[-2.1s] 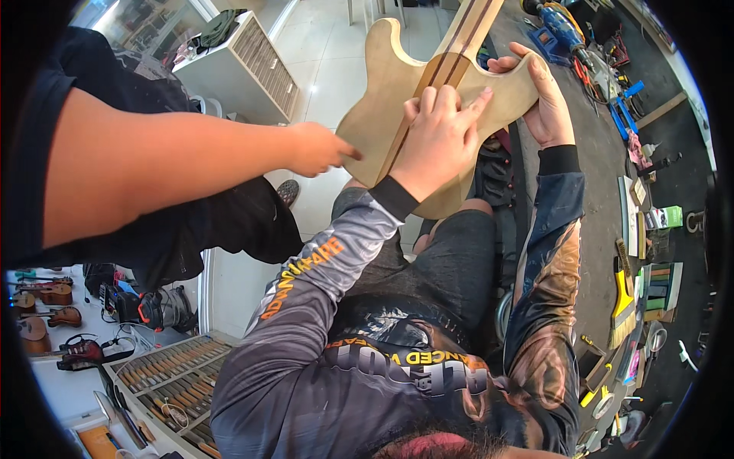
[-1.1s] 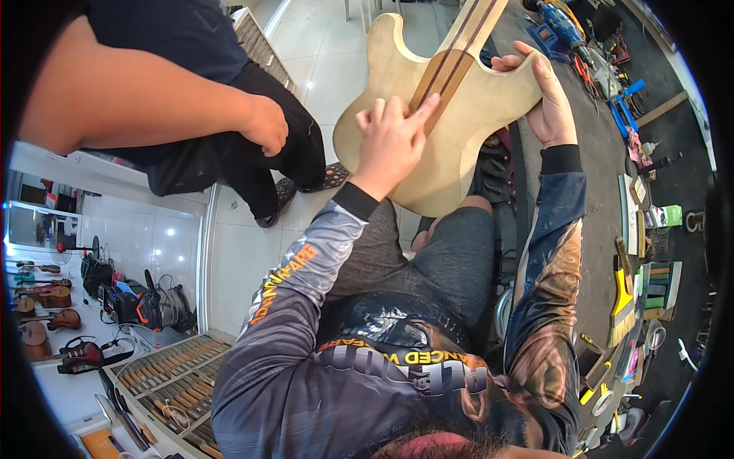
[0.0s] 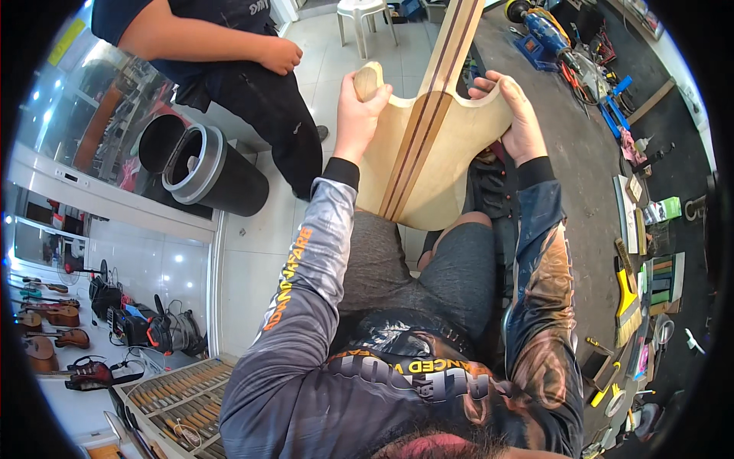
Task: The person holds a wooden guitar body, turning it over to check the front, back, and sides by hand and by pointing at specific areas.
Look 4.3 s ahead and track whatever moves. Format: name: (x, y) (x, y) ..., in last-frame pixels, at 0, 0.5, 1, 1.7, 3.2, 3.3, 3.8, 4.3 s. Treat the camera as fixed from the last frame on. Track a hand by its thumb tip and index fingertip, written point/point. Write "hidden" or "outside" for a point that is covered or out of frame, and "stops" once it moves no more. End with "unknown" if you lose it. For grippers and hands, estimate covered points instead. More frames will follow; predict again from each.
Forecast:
left hand: (391, 82)/(373, 70) (410, 83)/(389, 69) (391, 112)/(377, 119) (385, 122)/(379, 117) (444, 137)/(429, 94) (446, 132)/(431, 87) (481, 122)/(465, 71) (394, 123)/(397, 87)
right hand: (506, 79)/(489, 70) (498, 89)/(501, 83) (493, 89)/(494, 85) (513, 82)/(495, 86) (499, 83)/(492, 84) stops

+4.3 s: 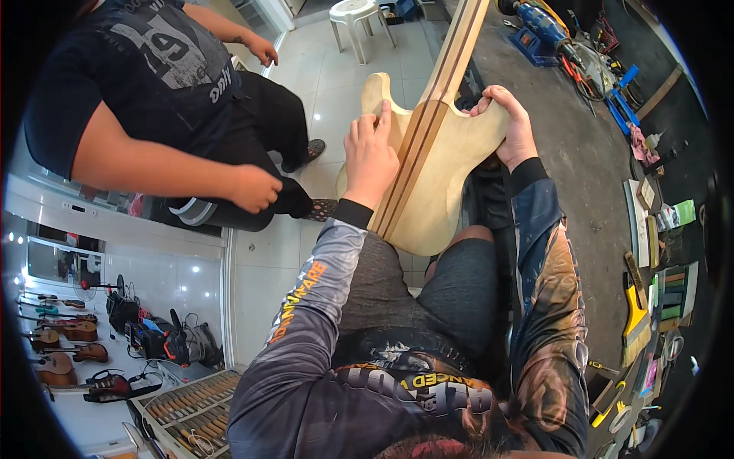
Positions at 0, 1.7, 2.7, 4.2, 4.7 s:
left hand: (384, 140)/(384, 101) (420, 171)/(434, 131) (456, 159)/(472, 122) (370, 137)/(382, 99) (388, 161)/(402, 122)

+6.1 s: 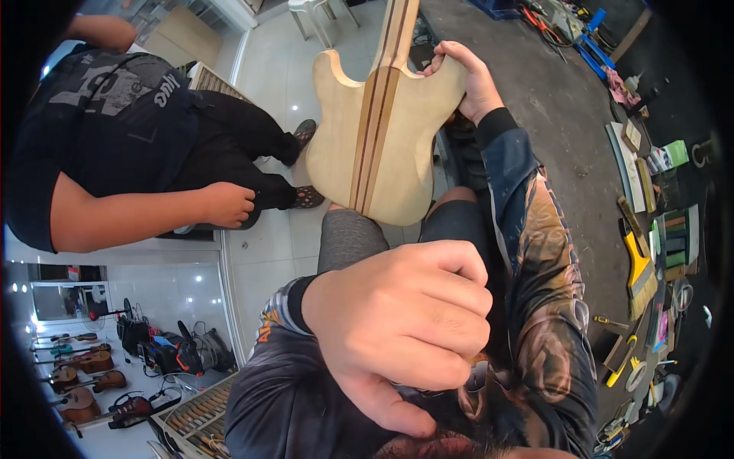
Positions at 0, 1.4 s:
unfinished wooden guitar body with striped neck: (376, 132) (447, 97)
right hand: (445, 40)/(436, 47) (562, 265)/(524, 230)

